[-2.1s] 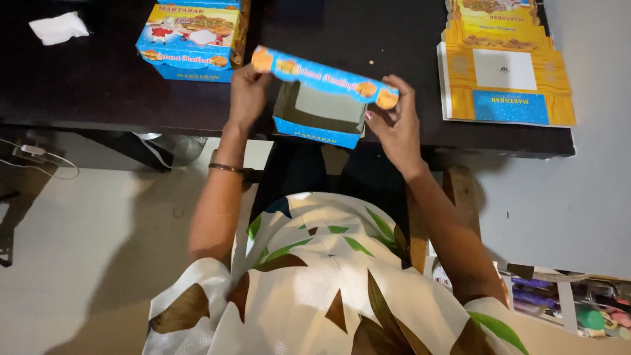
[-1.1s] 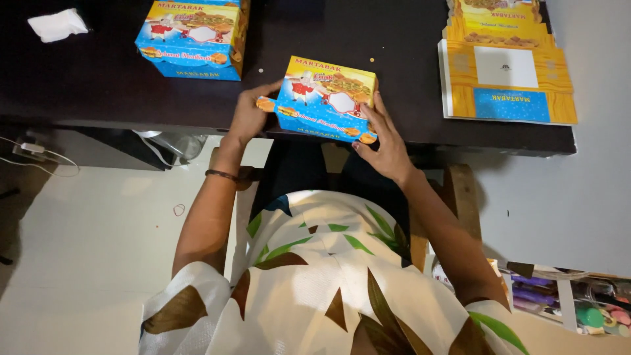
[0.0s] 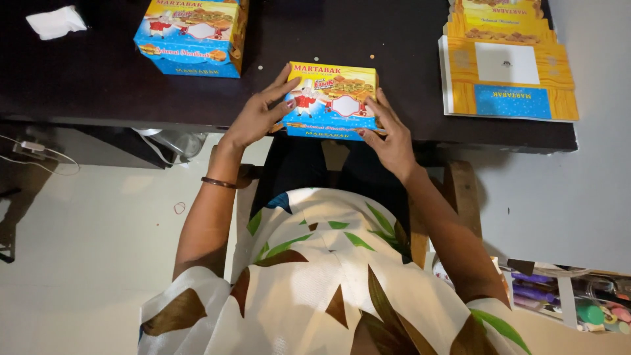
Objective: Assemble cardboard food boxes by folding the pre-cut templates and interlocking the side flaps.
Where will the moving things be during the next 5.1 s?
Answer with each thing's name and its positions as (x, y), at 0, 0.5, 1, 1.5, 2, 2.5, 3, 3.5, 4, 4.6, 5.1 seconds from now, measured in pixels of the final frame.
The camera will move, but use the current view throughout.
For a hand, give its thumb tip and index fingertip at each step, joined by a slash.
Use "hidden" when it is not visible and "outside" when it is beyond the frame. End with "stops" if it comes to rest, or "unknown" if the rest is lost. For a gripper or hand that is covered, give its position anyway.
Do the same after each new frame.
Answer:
blue and yellow martabak box: (331, 101) (331, 101) (330, 102) (330, 101) (329, 97) (329, 97) (328, 97) (329, 98) (329, 92) (328, 88) (319, 85)
left hand: (293, 103)/(301, 79) (294, 135)/(296, 89) (282, 125)/(290, 97) (287, 121)/(290, 101) (284, 115)/(289, 96) (284, 115)/(290, 94) (284, 114)/(290, 96) (282, 110)/(282, 105) (287, 110)/(283, 96) (279, 95)/(280, 83) (260, 85)/(255, 66)
right hand: (361, 131)/(369, 99) (369, 129)/(377, 94) (372, 129)/(372, 123) (376, 125)/(378, 126) (374, 121)/(377, 124) (379, 122)/(377, 117) (377, 116)/(388, 104) (371, 121)/(374, 122) (364, 122)/(370, 118) (355, 124)/(359, 121) (364, 123)/(363, 114)

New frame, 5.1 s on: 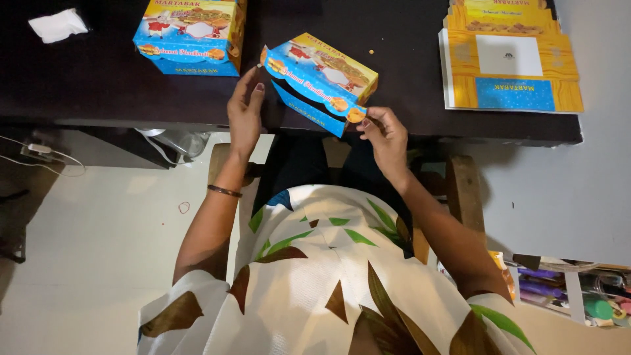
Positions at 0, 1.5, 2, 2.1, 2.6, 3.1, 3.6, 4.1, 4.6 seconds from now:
blue and yellow martabak box: (319, 84) (318, 75) (318, 72) (319, 71) stops
left hand: (260, 86)/(255, 67) (340, 116)/(337, 118) (333, 117)/(332, 118) (336, 119)/(334, 119) (330, 118)/(330, 119) (327, 113)/(323, 119) (331, 112)/(331, 117) (332, 115)/(330, 121) (335, 116)/(336, 116)
right hand: (365, 121)/(365, 112) (359, 107)/(368, 95) (354, 108)/(365, 97) (352, 107)/(364, 95) (351, 109)/(361, 97) (349, 112)/(348, 97) (354, 106)/(347, 100) (351, 109)/(344, 106) (349, 115)/(343, 107)

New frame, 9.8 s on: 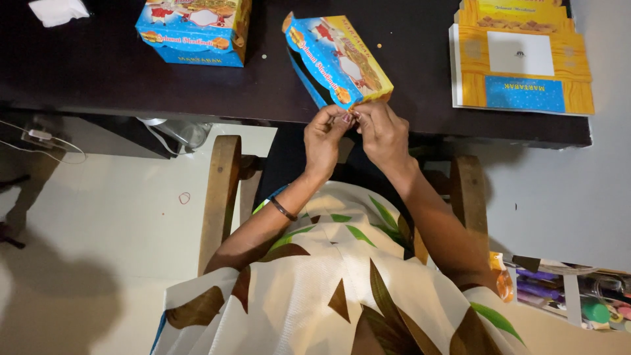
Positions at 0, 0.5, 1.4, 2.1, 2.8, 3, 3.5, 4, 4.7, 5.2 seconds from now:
blue and yellow martabak box: (337, 62) (340, 61) (343, 61) (346, 59) (345, 61) (345, 63) (346, 63) stops
left hand: (347, 116)/(349, 110) (347, 113)/(342, 100) (352, 111)/(347, 113) (342, 104)/(348, 114) (337, 107)/(338, 106) (338, 106)/(337, 113) (341, 113)/(338, 118) (329, 109)/(335, 116) (351, 106)/(353, 62) (345, 107)/(348, 73)
right hand: (362, 111)/(356, 109) (358, 111)/(350, 106) (375, 111)/(363, 96) (374, 109)/(364, 95) (367, 117)/(366, 83) (367, 117)/(365, 82) (366, 116)/(362, 87) (363, 118)/(359, 86) (374, 116)/(365, 87) (383, 107)/(369, 86)

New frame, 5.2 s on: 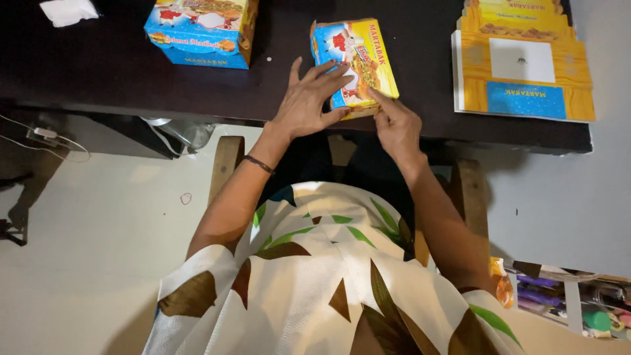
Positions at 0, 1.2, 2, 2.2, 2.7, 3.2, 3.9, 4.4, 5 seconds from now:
blue and yellow martabak box: (354, 67) (358, 68) (359, 75) (366, 76) (387, 82) (387, 85) (384, 82) (384, 80) (372, 77)
left hand: (348, 110)/(352, 77) (335, 90)/(340, 61) (302, 43)/(318, 40) (302, 63)/(319, 54) (339, 114)/(354, 101) (353, 126)/(370, 113) (348, 119)/(362, 112) (378, 122)/(377, 121) (379, 118)/(369, 121)
right hand: (385, 110)/(371, 90) (402, 94)/(389, 78) (398, 106)/(416, 70) (410, 99)/(431, 68) (427, 91)/(454, 63) (429, 94)/(442, 72) (404, 122)/(399, 113) (419, 115)/(407, 115) (395, 123)/(396, 110)

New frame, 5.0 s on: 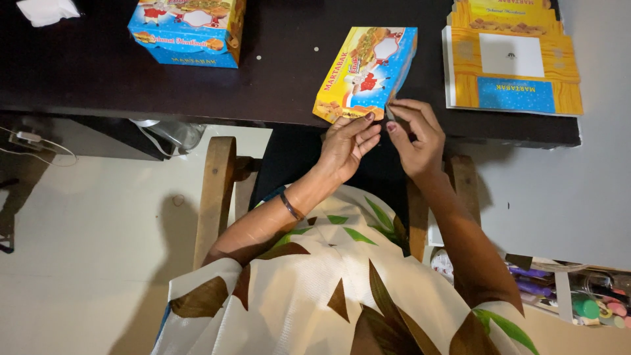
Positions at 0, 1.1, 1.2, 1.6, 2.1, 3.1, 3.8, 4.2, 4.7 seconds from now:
left hand: (373, 116)/(363, 119) (364, 115)/(358, 122) (362, 113)/(355, 122) (359, 113)/(352, 123) (358, 114)/(352, 124) (361, 114)/(352, 126) (359, 114)/(352, 127) (357, 114)/(355, 125) (351, 109)/(354, 119)
right hand: (389, 121)/(390, 109) (380, 114)/(385, 102) (380, 116)/(386, 105) (380, 120)/(386, 110) (381, 121)/(387, 113) (376, 117)/(383, 112) (376, 115)/(383, 113) (369, 117)/(375, 116) (368, 115)/(372, 113)

